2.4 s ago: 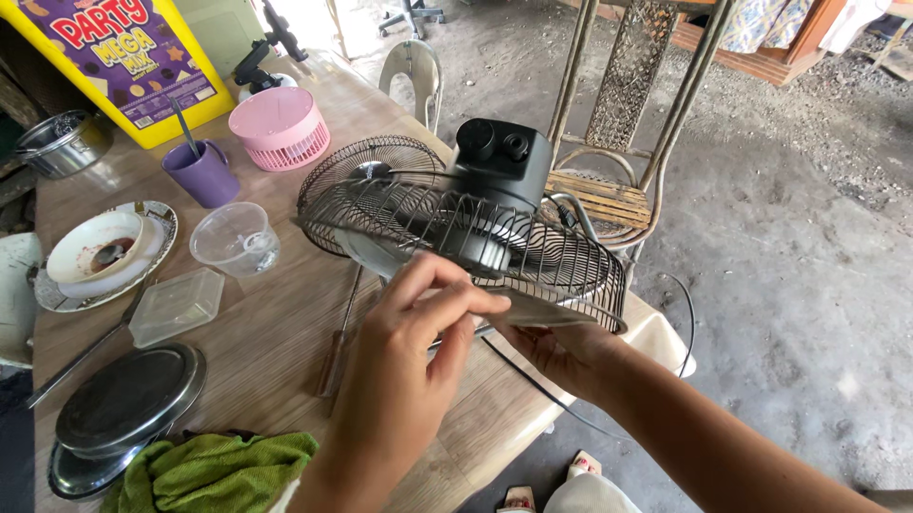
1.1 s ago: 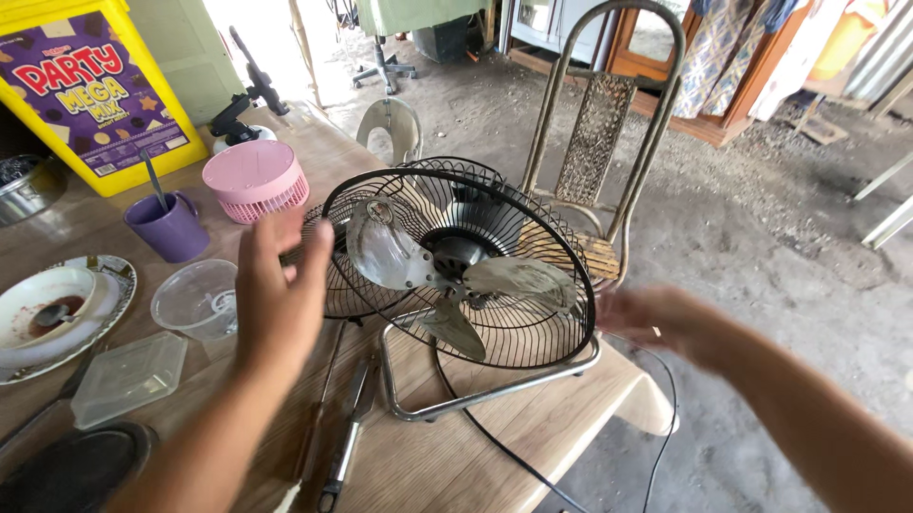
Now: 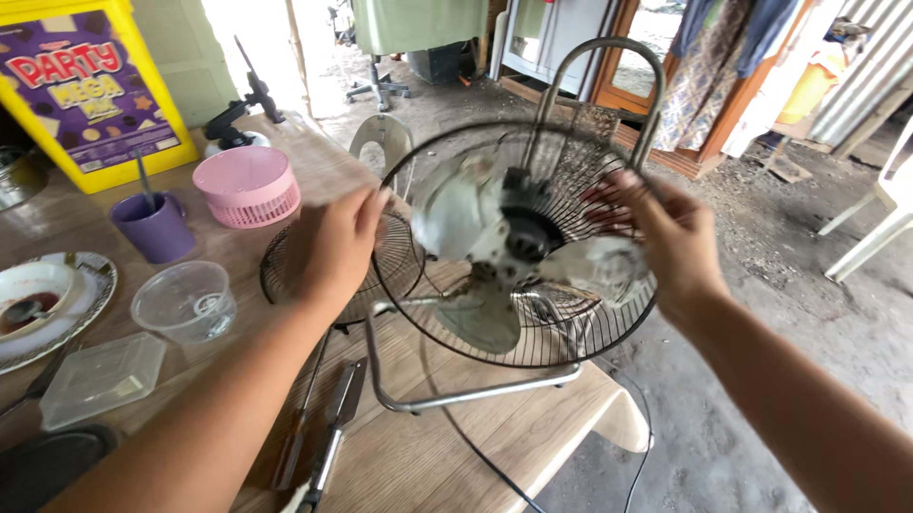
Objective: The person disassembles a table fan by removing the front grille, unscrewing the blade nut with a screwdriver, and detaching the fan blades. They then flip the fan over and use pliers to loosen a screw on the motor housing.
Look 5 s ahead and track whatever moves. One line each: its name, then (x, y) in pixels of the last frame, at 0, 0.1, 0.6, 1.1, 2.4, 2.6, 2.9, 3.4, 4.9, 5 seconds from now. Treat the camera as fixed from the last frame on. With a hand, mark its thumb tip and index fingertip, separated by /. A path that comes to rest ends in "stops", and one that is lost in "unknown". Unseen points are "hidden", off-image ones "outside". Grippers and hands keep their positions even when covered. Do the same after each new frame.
black table fan with metal stand: (514, 254) (536, 240) (524, 259) (561, 277) (563, 323) (567, 329) (583, 341) (598, 359) (529, 383) (528, 384)
left hand: (384, 191)/(376, 215) (411, 138)/(397, 169) (516, 97)/(479, 119) (605, 152)/(572, 162) (639, 382)/(596, 430) (648, 409)/(588, 450) (532, 306)/(501, 291) (572, 404)/(535, 415) (538, 428)/(518, 410) (494, 405)/(485, 391)
right hand: (624, 183)/(608, 182) (669, 162)/(645, 168) (643, 255)/(614, 258) (626, 209)/(655, 167) (678, 242)/(664, 204) (697, 253)/(669, 275) (693, 253)/(680, 291) (756, 313)/(708, 293) (532, 340)/(552, 300) (537, 336)/(555, 300)

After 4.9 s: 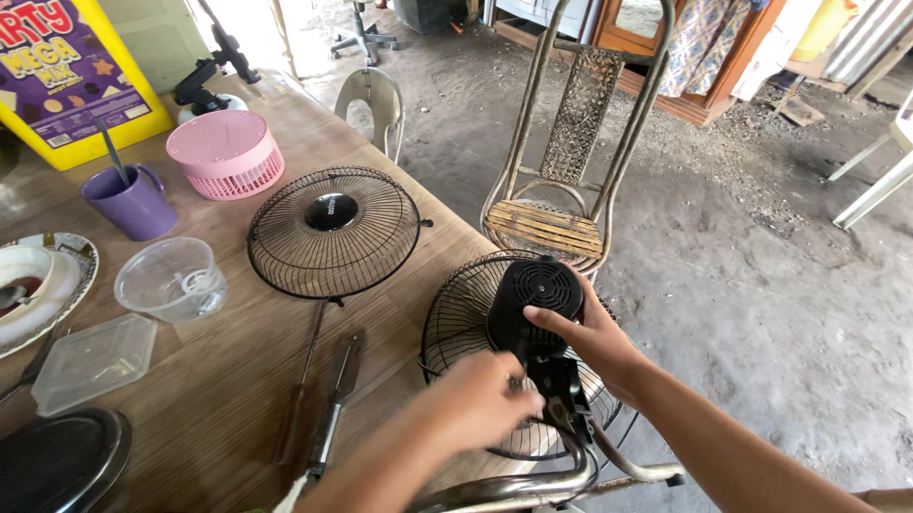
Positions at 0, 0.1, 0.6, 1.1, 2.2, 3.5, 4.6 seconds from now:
black table fan with metal stand: (528, 356) (527, 357) (521, 357) (524, 360) (579, 354) (558, 350) (552, 346)
long screwdriver with brown handle: (300, 386) (300, 386) (302, 373) (299, 383) (752, 155) (705, 163) (654, 170)
left hand: (538, 402)/(517, 382) (491, 378)/(482, 363) (317, 393)/(293, 392) (310, 422)/(276, 392) (649, 121)/(622, 121) (653, 126)/(588, 125) (682, 132)/(625, 120)
right hand: (530, 310)/(551, 265) (535, 305)/(554, 266) (536, 304)/(555, 269) (535, 304)/(557, 269) (544, 309)/(567, 268) (540, 307)/(561, 266) (572, 208)/(571, 188)

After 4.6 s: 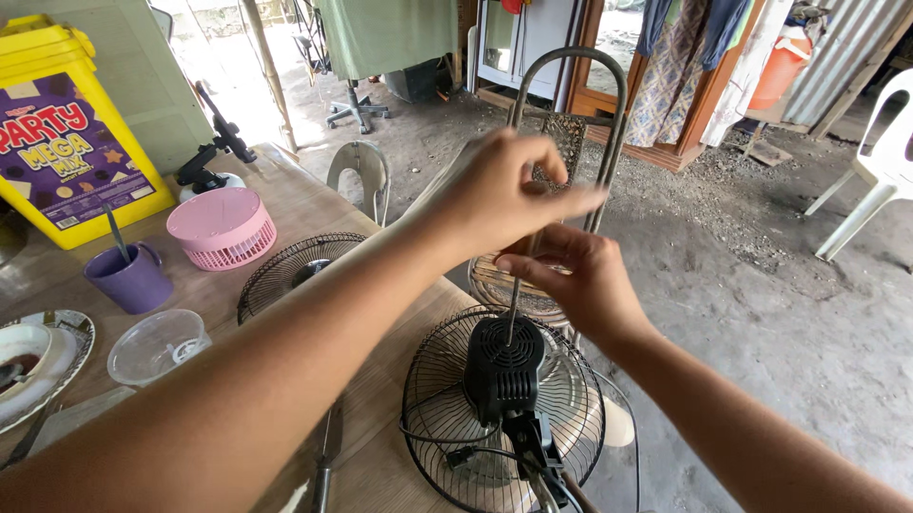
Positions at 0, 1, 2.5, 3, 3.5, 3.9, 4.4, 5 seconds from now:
long screwdriver with brown handle: (525, 256) (537, 243) (528, 257) (530, 256) (521, 259) (527, 268) (367, 219) (317, 398)
metal peeler with pointed blade: (328, 456) (328, 456) (328, 456) (328, 456) (328, 456) (328, 456) (328, 456) (320, 475)
left hand: (591, 207)/(548, 197) (582, 139)/(585, 153) (583, 198)/(557, 180) (562, 203)/(551, 195) (563, 205)/(592, 186) (562, 225)/(573, 229) (365, 170)/(359, 179) (324, 463)/(268, 454)
right hand: (512, 271)/(513, 253) (528, 263)/(546, 229) (513, 274)/(533, 250) (514, 271)/(541, 261) (519, 269)/(528, 247) (524, 270)/(512, 244) (536, 309)/(527, 296) (513, 365)/(503, 323)

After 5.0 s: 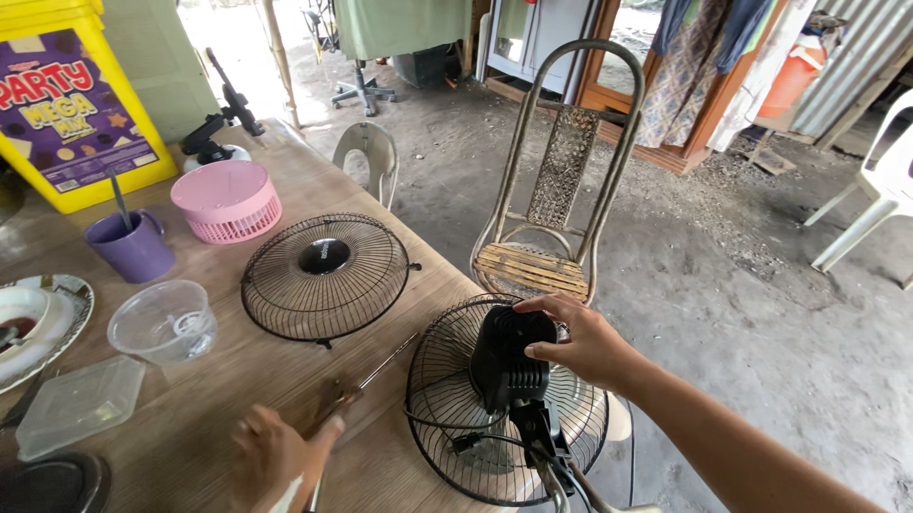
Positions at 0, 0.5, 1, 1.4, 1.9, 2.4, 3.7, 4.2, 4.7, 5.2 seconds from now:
metal peeler with pointed blade: (322, 453) (245, 341) (491, 196) (555, 246) (558, 271) (553, 257) (567, 254) (557, 261) (559, 256) (562, 255)
left hand: (326, 442)/(269, 430) (257, 348)/(232, 345) (464, 44)/(457, 93) (578, 162)/(560, 187) (586, 190)/(580, 214) (579, 185)/(552, 213) (649, 160)/(641, 198) (565, 220)/(565, 201) (579, 204)/(594, 183) (606, 206)/(610, 185)
right hand: (527, 354)/(518, 312) (526, 356)/(517, 311) (593, 296)/(576, 289) (567, 323)/(554, 311) (555, 324)/(533, 313) (545, 288)/(526, 262) (545, 298)/(545, 281) (548, 305)/(545, 286) (565, 267)/(528, 233) (545, 248)/(539, 238)

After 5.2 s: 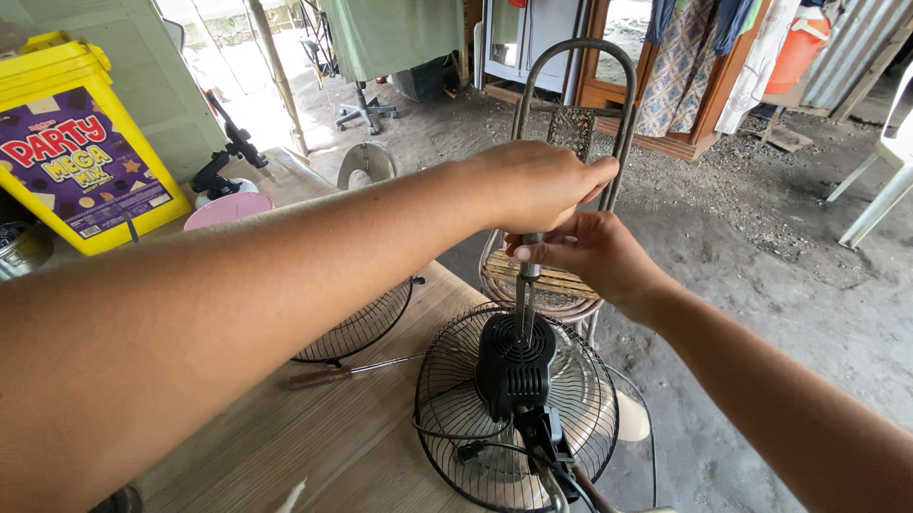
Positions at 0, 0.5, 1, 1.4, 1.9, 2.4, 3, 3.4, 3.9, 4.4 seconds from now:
left hand: (579, 211)/(582, 190) (537, 211)/(529, 193) (587, 195)/(603, 171) (587, 206)/(612, 177) (558, 205)/(546, 203) (531, 239)/(513, 230) (527, 265)/(517, 238) (542, 257)/(531, 232) (548, 247)/(516, 243) (534, 250)/(531, 220)
right hand: (523, 258)/(518, 248) (529, 243)/(514, 241) (529, 250)/(541, 245) (528, 254)/(556, 242) (528, 250)/(534, 239) (515, 254)/(514, 236) (528, 268)/(512, 257) (527, 270)/(510, 258) (520, 265)/(522, 233) (528, 271)/(512, 255)

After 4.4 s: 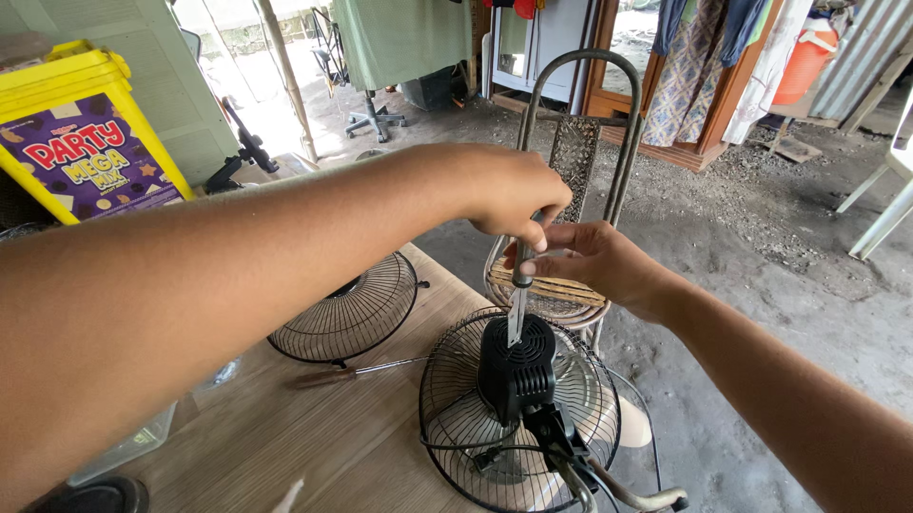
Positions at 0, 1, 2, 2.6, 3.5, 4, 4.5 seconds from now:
left hand: (535, 252)/(533, 224) (550, 247)/(529, 219) (555, 223)/(531, 191) (528, 242)/(515, 215) (542, 241)/(528, 217) (554, 241)/(537, 211) (534, 237)/(506, 201)
right hand: (530, 273)/(515, 258) (531, 274)/(530, 246) (524, 246)/(529, 237) (504, 251)/(512, 237) (529, 251)/(510, 241) (528, 251)/(526, 235) (504, 252)/(511, 242)

